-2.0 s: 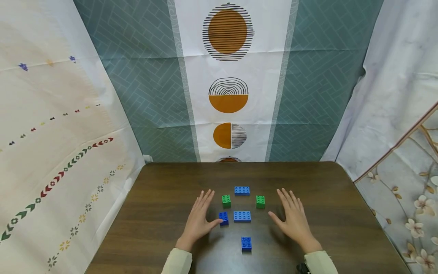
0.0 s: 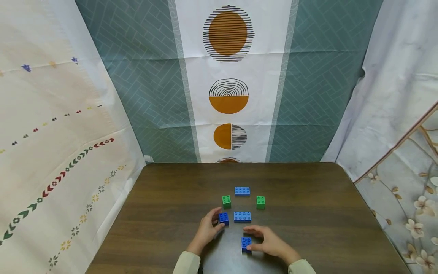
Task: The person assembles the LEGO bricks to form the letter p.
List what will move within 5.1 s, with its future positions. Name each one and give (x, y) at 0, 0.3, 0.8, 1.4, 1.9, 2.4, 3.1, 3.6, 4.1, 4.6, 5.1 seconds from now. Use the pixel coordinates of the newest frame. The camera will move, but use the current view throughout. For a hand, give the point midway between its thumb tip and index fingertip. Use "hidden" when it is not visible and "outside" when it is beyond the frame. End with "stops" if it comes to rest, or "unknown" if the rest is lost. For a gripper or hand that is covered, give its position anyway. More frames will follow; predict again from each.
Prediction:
dark blue square brick: (246, 244) (246, 244) (247, 244) (246, 240) (245, 232) (244, 229) (243, 230) stops
dark blue square brick: (224, 218) (224, 218) (224, 218) (224, 218) (224, 218) (224, 219) (225, 218) (228, 218) (235, 219) (240, 223) (241, 224)
left hand: (221, 217) (220, 218) (220, 218) (220, 219) (220, 219) (221, 219) (222, 218) (225, 218) (232, 220) (237, 223) (238, 224)
right hand: (243, 239) (244, 243) (245, 245) (245, 240) (243, 232) stops

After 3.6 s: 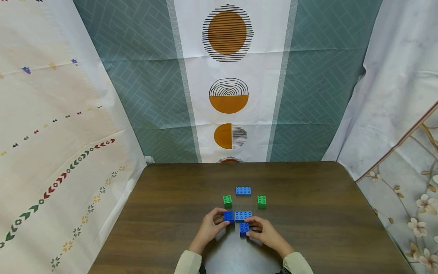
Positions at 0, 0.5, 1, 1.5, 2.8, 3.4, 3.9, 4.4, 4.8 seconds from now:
dark blue square brick: (229, 218) (236, 219) (241, 223) (242, 224) stops
left hand: (226, 218) (233, 220) (238, 223) (239, 223) (243, 225) (243, 225) (242, 228) stops
right hand: (243, 228) (244, 228) (244, 228) (245, 228) (245, 229) (250, 224) (250, 212) (245, 212) (245, 215)

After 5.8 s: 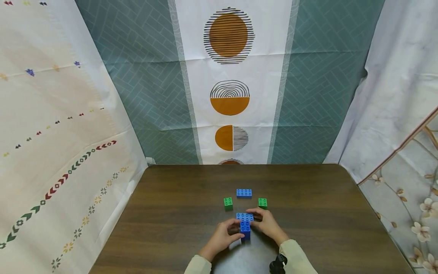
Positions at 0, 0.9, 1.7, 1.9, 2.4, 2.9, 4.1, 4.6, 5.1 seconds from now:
light blue long brick: (245, 217) (250, 212) (256, 214) (255, 216) (251, 222) stops
right hand: (246, 218) (250, 212) (256, 214) (256, 217) (253, 222) (251, 224) (247, 223) stops

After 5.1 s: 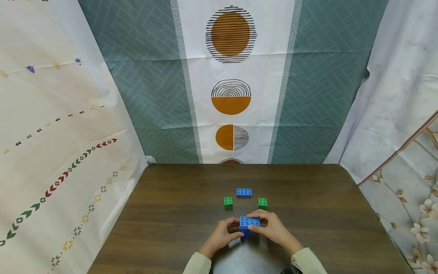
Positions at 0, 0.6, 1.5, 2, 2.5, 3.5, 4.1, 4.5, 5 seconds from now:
right hand: (246, 222) (246, 224) (242, 224) (242, 224) (242, 224) (241, 200) (233, 200) (231, 200) (229, 202)

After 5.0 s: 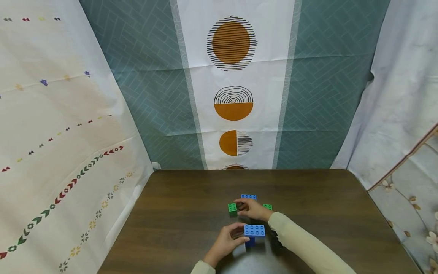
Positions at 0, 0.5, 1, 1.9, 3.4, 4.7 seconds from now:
green square brick: (233, 209) (232, 209) (232, 210) (239, 206) (250, 220) (249, 225)
right hand: (233, 208) (232, 209) (232, 209) (240, 205) (252, 219) (248, 224)

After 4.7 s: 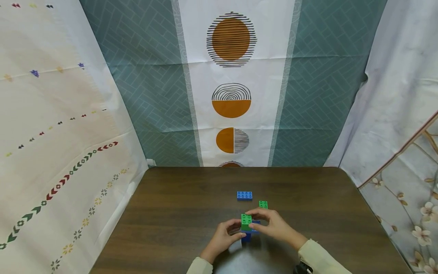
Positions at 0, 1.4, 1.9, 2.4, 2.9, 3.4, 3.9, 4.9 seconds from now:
right hand: (246, 220) (245, 221) (245, 221) (246, 221) (252, 210) (264, 196) (264, 199) (261, 206)

